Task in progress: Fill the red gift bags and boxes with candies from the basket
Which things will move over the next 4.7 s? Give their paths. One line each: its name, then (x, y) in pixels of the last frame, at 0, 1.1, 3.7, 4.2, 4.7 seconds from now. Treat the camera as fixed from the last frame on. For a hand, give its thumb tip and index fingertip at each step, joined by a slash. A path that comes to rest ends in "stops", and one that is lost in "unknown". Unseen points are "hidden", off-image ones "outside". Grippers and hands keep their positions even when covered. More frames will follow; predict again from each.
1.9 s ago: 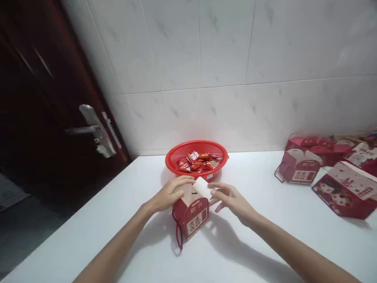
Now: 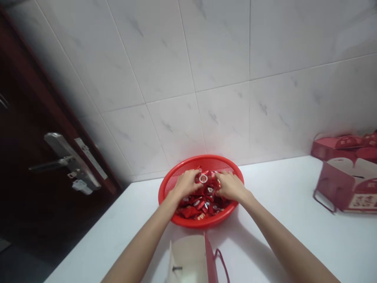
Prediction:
bunch of red candy packets: (211, 181) (219, 183) hidden (220, 181) (219, 180)
left hand: (201, 184)/(202, 177) (209, 176)/(205, 185) (208, 204)/(212, 199) (198, 191)/(207, 189) (204, 201)/(214, 200)
right hand: (217, 192)/(214, 178) (211, 173)/(213, 172) unknown

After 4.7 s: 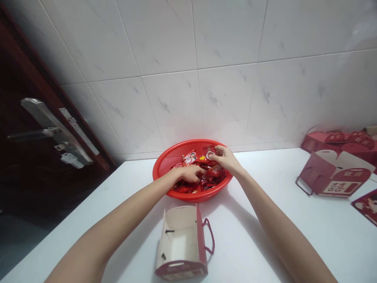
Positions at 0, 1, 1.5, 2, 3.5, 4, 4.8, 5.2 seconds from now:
left hand: (196, 182)/(206, 181) (202, 170)/(207, 171) (196, 156)/(197, 160) (195, 151)/(196, 153) (205, 153)/(200, 161) (202, 145)/(196, 156) (196, 176)/(201, 178) (189, 179)/(199, 179)

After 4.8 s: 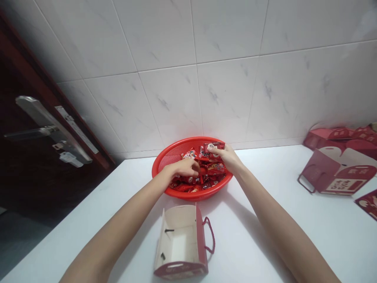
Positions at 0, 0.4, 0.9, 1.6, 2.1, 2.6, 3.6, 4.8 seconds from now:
red gift box with cord handles: (181, 241) (181, 241) (181, 241) (181, 241) (181, 241) (181, 241) (198, 261) (201, 257)
bunch of red candy packets: (212, 156) (213, 156) (212, 156) (205, 156) (203, 169) (209, 181) (196, 276) outside
left hand: (196, 175)/(201, 176) (188, 177)/(199, 178) (189, 182)/(198, 176) (184, 160)/(182, 155) (176, 164)/(172, 157) (133, 173)/(136, 170) outside/(189, 265) outside/(183, 273)
right hand: (206, 149)/(208, 147) (205, 149)/(207, 147) (205, 149)/(206, 147) (204, 148)/(205, 147) (198, 167)/(196, 159) (203, 180)/(204, 172) outside/(186, 267) outside/(191, 268)

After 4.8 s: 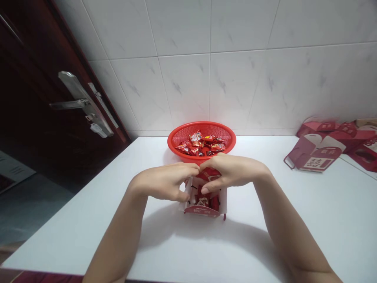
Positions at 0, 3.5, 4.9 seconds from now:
red gift box with cord handles: (204, 197) (210, 188) (212, 189)
right hand: (203, 194)/(201, 187) (222, 194)/(214, 189) (222, 182)/(229, 181)

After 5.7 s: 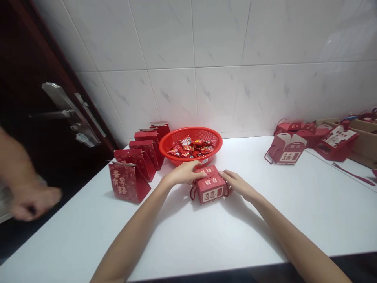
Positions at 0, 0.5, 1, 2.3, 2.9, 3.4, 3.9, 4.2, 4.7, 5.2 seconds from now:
red gift box with cord handles: (209, 186) (210, 186) (214, 183) (215, 181) (214, 184) (298, 168) (307, 166) (311, 165) stops
red floral gift bag: (128, 182) (128, 182) (128, 182) (128, 182) (128, 182) (128, 182) (128, 182) (128, 182) (128, 182) (180, 183)
left hand: (207, 176)/(203, 168) (209, 177)/(202, 172) (208, 171)/(205, 169) (207, 158)/(205, 153) (217, 159)/(221, 149) (215, 163)/(217, 157) (217, 169)/(219, 163) (208, 166)/(210, 158) (109, 170)/(116, 165) (178, 164)/(177, 169)
right hand: (216, 170)/(218, 180) (218, 171)/(221, 178) (231, 166)/(230, 159) (216, 169)/(217, 165) (214, 162)/(213, 166) (297, 145)/(298, 147) unknown

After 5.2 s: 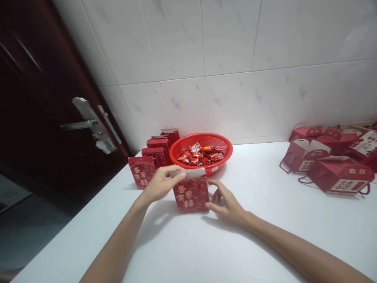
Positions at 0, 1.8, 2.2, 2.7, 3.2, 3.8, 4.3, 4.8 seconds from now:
red floral gift bag: (191, 193) (201, 183) (202, 184) (202, 184) (201, 183) (201, 183) (202, 183) (202, 180)
left hand: (189, 172)/(188, 177) (197, 167)/(197, 160) (199, 169)/(203, 165) (199, 149)/(205, 149) (206, 159)/(206, 156) (201, 154)/(205, 155) (202, 149)/(202, 152) unknown
right hand: (207, 203)/(206, 184) (210, 204)/(208, 186) (209, 205)/(207, 186) (209, 204)/(207, 186) (209, 204)/(207, 186) (209, 204)/(207, 188) (209, 204)/(207, 186) (217, 192)/(213, 179)

